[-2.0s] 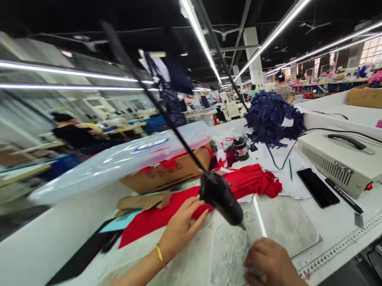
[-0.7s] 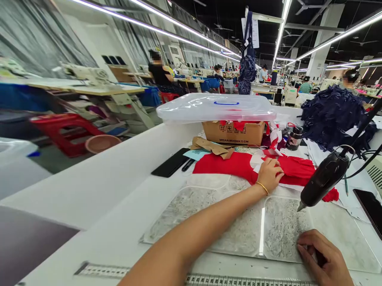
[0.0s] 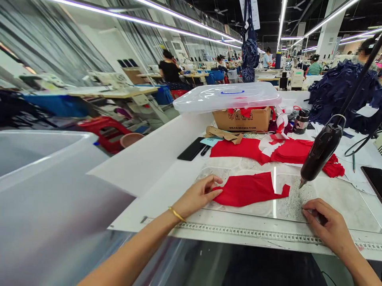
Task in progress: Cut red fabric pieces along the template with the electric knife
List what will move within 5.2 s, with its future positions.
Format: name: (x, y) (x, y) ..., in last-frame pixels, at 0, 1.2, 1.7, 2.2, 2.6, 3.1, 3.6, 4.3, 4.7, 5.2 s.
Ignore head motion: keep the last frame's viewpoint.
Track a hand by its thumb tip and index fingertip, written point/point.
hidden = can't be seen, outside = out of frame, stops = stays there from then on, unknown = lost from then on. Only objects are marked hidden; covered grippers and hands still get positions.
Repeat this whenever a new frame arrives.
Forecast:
red fabric piece: (248, 189) (256, 186) (252, 185) (253, 185) (254, 185) (257, 184) (260, 184) (263, 189) (266, 192) (261, 192)
left hand: (223, 189)/(222, 185) (253, 208)/(256, 187) (267, 214)/(271, 193) (267, 213)/(270, 191) (262, 211)/(266, 189) (263, 213)/(269, 191) (265, 217)/(271, 197) (219, 200)/(241, 189) (217, 204)/(233, 201) (214, 207)/(232, 202)
right hand: (305, 212)/(303, 212) (299, 194)/(298, 194) (299, 199)/(300, 202) (310, 193)/(317, 205) (301, 200)/(309, 210) (314, 198)/(314, 196) (321, 211)/(316, 200) (319, 219)/(314, 206) (322, 218)/(320, 210) (279, 186)/(273, 177)

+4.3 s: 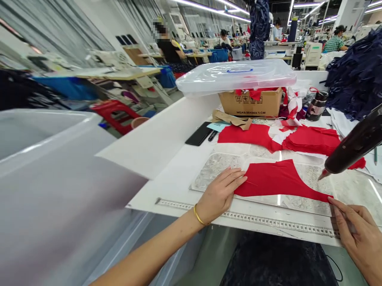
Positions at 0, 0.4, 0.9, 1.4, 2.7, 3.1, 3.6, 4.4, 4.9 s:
red fabric piece: (248, 135) (248, 135) (248, 135) (248, 135) (251, 135) (250, 134) (254, 135) (273, 167) (284, 173)
left hand: (230, 186)/(252, 176) (227, 190)/(244, 188) (224, 193)/(243, 189) (235, 187)/(245, 190) (236, 125)/(236, 121) (242, 114)/(240, 110) (249, 130)/(249, 125) (243, 165)/(245, 170) (255, 175)/(258, 180)
right hand: (336, 212)/(329, 198) (339, 211)/(336, 203) (291, 175)/(284, 166) (297, 171)/(291, 162) (277, 147)/(276, 151) (277, 149)/(276, 153) (274, 147)/(276, 154) (312, 179)/(308, 183) (338, 194)/(332, 193)

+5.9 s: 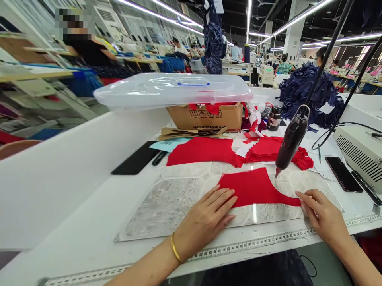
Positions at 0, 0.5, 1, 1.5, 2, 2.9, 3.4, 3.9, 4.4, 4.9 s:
black electric knife: (292, 141) (292, 141) (312, 150) (334, 158) (349, 163) (346, 163) (328, 154) (312, 147) (299, 141) (286, 133)
left hand: (233, 211)/(238, 199) (250, 219)/(255, 196) (296, 246)/(296, 210) (297, 249)/(299, 210) (296, 247)/(299, 210) (297, 248)/(299, 210) (298, 248)/(299, 211) (297, 250)/(298, 211) (264, 218)/(266, 188) (265, 217)/(264, 187)
right hand: (307, 201)/(296, 193) (311, 186)/(304, 175) (289, 164)/(296, 158) (304, 166)/(314, 163) (310, 168)/(321, 163) (313, 168)/(323, 162) unknown

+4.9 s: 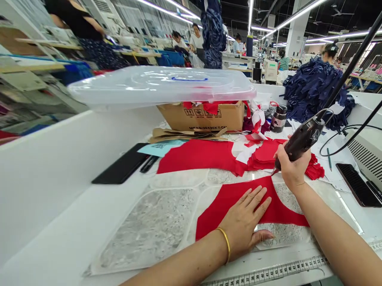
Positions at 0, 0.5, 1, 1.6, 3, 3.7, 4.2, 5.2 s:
black electric knife: (301, 141) (304, 143) (306, 145) (302, 144) (298, 145) (299, 146) (273, 175) (241, 176)
left hand: (272, 239)/(270, 200) (274, 236)/(271, 199) (267, 178)/(266, 175) (263, 177)/(266, 175) (268, 196)/(270, 183) (267, 197)/(269, 182) (176, 217)/(200, 205) (192, 237)/(216, 223)
right hand: (277, 144)/(288, 137) (279, 146)/(287, 143) (281, 148)/(291, 144) (282, 150)/(294, 149) (273, 148)/(285, 139) (274, 147)/(284, 140) (264, 162)/(277, 153) (209, 181)/(228, 166)

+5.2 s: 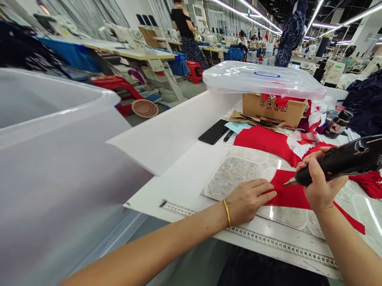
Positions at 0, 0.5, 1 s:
black electric knife: (340, 161) (342, 149) hidden
left hand: (262, 196)/(277, 194) (298, 225)/(295, 195) (303, 239)/(299, 196)
right hand: (309, 157)/(321, 152) (312, 146)/(322, 143) unknown

